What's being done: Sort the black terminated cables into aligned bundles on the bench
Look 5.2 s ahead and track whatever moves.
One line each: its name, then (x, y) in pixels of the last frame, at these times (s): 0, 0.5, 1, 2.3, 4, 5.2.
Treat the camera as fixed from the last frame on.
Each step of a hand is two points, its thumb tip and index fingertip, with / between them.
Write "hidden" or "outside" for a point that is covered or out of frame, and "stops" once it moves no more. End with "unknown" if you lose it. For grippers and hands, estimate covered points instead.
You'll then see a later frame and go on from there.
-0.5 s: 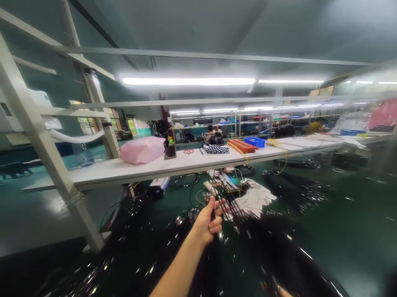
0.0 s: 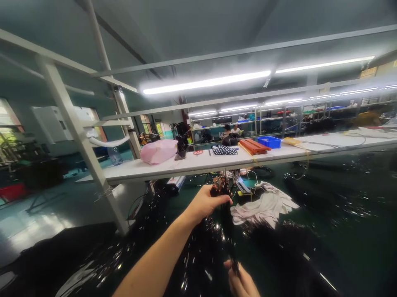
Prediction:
bundle of black terminated cables: (227, 224) (226, 219) (238, 234) outside outside hidden
left hand: (231, 197)/(231, 195) (231, 197)/(232, 199) (241, 216)/(239, 216) (231, 209)/(235, 215) outside outside
right hand: (230, 266)/(222, 266) (251, 262)/(240, 241) (243, 236)/(240, 237) (287, 238)/(281, 234) (291, 287)/(288, 270) (134, 279)/(136, 280)

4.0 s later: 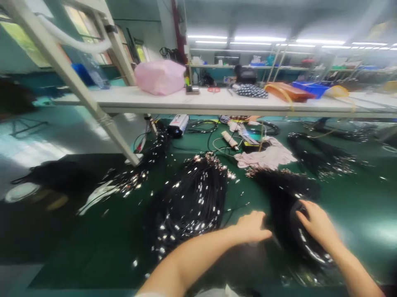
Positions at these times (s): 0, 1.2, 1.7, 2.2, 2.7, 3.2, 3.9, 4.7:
bundle of black terminated cables: hidden hidden hidden (173, 201) (170, 215) (182, 215) (164, 206) (138, 202)
left hand: (273, 235)/(266, 216) (167, 227)/(171, 217) (159, 204)/(174, 202) (179, 197)/(183, 199) (177, 214)/(184, 217) (183, 211)/(189, 219) (174, 193)/(185, 201) (138, 171)/(138, 178)
right hand: (298, 211)/(296, 202) (171, 198)/(171, 198) (168, 233)/(168, 234) (180, 265)/(179, 244) (188, 194)/(187, 193) (179, 178)/(178, 171) (149, 181)/(152, 181) (165, 198)/(168, 199)

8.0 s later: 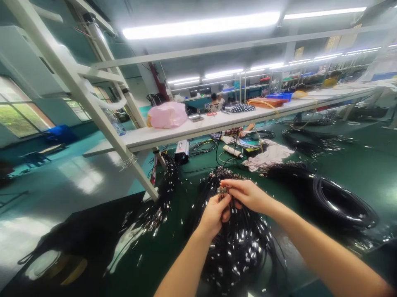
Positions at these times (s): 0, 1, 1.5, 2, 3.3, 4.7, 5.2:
bundle of black terminated cables: (225, 208) (198, 183) (277, 240) (274, 233) (284, 250) (324, 219) (284, 219)
left hand: (232, 194)/(234, 200) (154, 136)/(168, 143) unknown
right hand: (230, 189)/(220, 185) (270, 259)/(259, 288) (263, 205)/(267, 212) (259, 212)/(260, 207) (268, 220)/(268, 226) (308, 193)/(299, 188) unknown

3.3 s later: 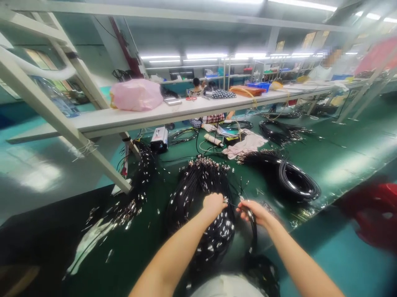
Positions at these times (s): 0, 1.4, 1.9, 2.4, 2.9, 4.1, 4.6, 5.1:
bundle of black terminated cables: (252, 224) (283, 196) (252, 199) (275, 194) (296, 150) (298, 153) (288, 154) (297, 150)
left hand: (227, 205)/(220, 200) (211, 188)/(216, 190) (253, 172)/(255, 171) (280, 170)/(277, 173) (290, 161)/(288, 163) (291, 172)/(291, 173) (292, 147)/(291, 151) (305, 141)/(301, 147)
right hand: (241, 201)/(240, 206) (273, 175)/(267, 171) unknown

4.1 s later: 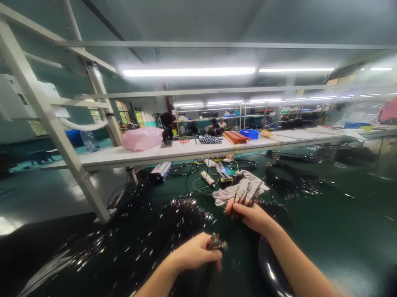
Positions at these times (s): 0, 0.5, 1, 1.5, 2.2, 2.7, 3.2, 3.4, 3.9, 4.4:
bundle of black terminated cables: (234, 227) (224, 225) (236, 221) (239, 218) (242, 201) (247, 203) (230, 233) (238, 225) (268, 254) (271, 257)
left hand: (221, 254)/(226, 254) (232, 216)/(233, 221) (245, 212)/(247, 217) (246, 206)/(248, 212) (208, 167)/(211, 169) (216, 174)/(217, 175) (214, 181)/(216, 183) (222, 175)/(223, 178) (267, 245)/(250, 225) (260, 261)/(250, 242)
right hand: (236, 206)/(230, 210) (220, 203)/(212, 200) (233, 177)/(224, 176) (225, 188)/(217, 186) (269, 224)/(259, 213) (275, 217)/(265, 213) (271, 213)/(267, 212) (254, 208)/(248, 205) (273, 205)/(276, 208) (269, 213)/(269, 208)

